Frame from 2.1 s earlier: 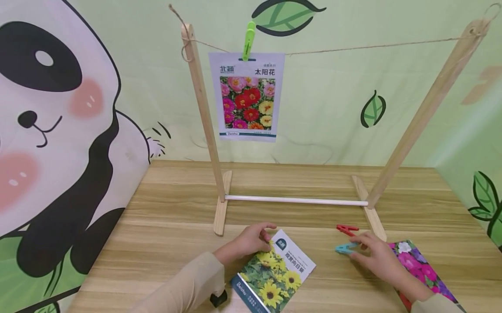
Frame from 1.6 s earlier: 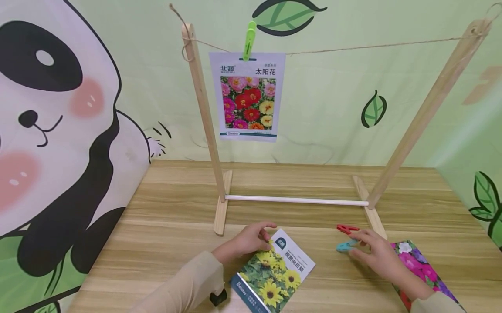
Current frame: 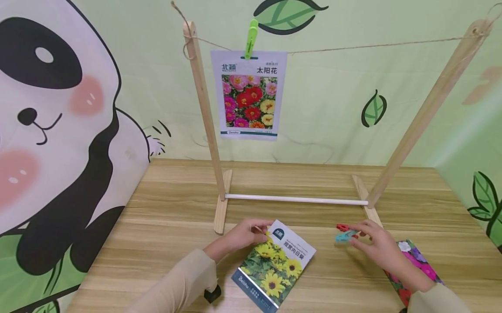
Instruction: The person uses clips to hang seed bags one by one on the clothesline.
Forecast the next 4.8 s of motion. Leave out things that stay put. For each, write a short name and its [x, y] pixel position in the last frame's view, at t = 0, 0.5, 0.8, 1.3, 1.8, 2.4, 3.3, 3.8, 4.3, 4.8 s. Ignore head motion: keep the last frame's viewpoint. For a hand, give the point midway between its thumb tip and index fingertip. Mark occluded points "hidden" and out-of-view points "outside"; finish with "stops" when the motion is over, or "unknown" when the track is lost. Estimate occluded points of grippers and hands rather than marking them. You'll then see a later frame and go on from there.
yellow sunflower seed packet: [274, 266] [274, 264] [273, 262] [274, 256] [274, 253] [274, 247] [275, 237] [275, 230] [273, 225] [272, 220]
light blue clothespin: [345, 236] [346, 232] [345, 229] [344, 225] [343, 219] [341, 212] [336, 205] [334, 199] [333, 194] [332, 188]
left hand: [267, 225] [266, 222] [265, 220] [263, 216] [261, 213] [260, 208] [257, 202] [255, 198] [253, 194] [250, 191]
right hand: [336, 228] [338, 226] [337, 223] [337, 219] [335, 216] [334, 208] [331, 200] [329, 194] [324, 188] [325, 183]

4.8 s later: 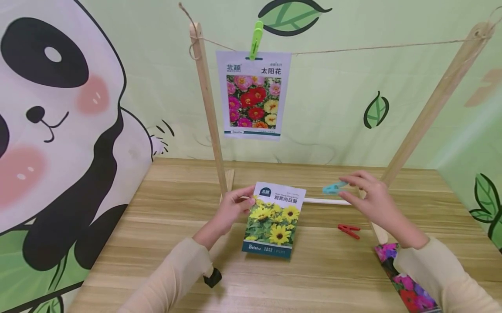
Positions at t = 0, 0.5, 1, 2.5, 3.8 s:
yellow sunflower seed packet: [274, 220] [274, 216] [275, 213] [279, 208] [287, 198]
light blue clothespin: [334, 188] [334, 183] [332, 177] [333, 163] [327, 152]
left hand: [252, 190] [252, 187] [252, 185] [255, 179] [260, 171]
right hand: [327, 183] [329, 181] [327, 175] [321, 162] [317, 150]

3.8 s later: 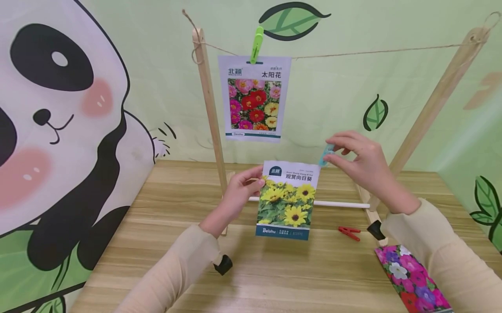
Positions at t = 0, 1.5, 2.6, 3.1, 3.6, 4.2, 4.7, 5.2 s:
yellow sunflower seed packet: [287, 200] [293, 184] [298, 170] [303, 162] [305, 155] [305, 146] [307, 140] [309, 133]
light blue clothespin: [327, 154] [328, 128] [330, 108] [328, 99] [329, 91] [331, 82] [331, 74] [333, 66]
left hand: [260, 173] [263, 158] [266, 144] [270, 137] [270, 132] [271, 124] [271, 118] [273, 112]
right hand: [317, 152] [319, 127] [321, 105] [320, 96] [320, 89] [320, 81] [321, 71] [324, 62]

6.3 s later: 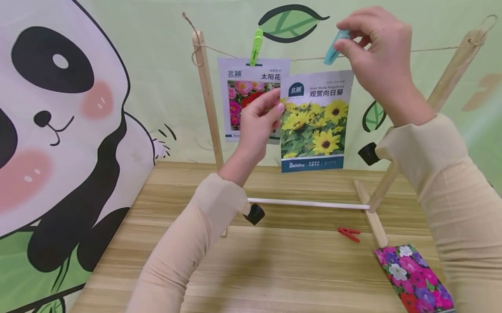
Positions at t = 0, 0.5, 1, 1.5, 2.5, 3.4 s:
yellow sunflower seed packet: [315, 122] [316, 117] [316, 116] [317, 114] [318, 111] [322, 109]
left hand: [277, 101] [278, 98] [279, 96] [280, 94] [282, 91] [285, 90]

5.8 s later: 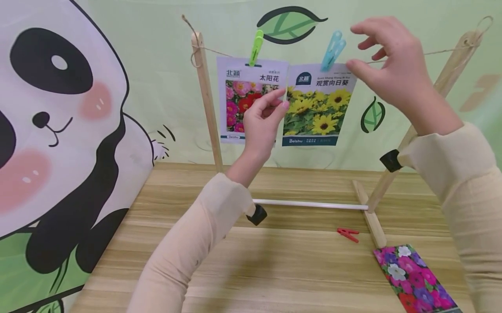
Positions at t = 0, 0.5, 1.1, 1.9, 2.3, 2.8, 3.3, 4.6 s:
left hand: [280, 102] [279, 105] [278, 114] [270, 132] [268, 139] [265, 147] [263, 154] [255, 166]
right hand: [339, 54] [344, 67] [347, 87] [351, 123] [353, 132] [354, 144] [354, 154] [359, 176]

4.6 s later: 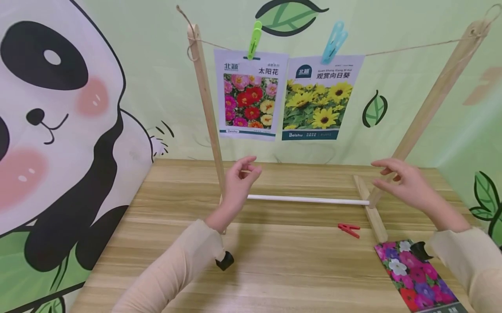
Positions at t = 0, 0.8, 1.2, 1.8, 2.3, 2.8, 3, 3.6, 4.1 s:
left hand: [255, 163] [257, 178] [261, 185] [267, 194] [271, 201] [278, 211] [282, 216] [294, 228] [306, 234]
right hand: [360, 172] [370, 181] [374, 186] [380, 199] [387, 206] [390, 210] [391, 212] [392, 214] [392, 216]

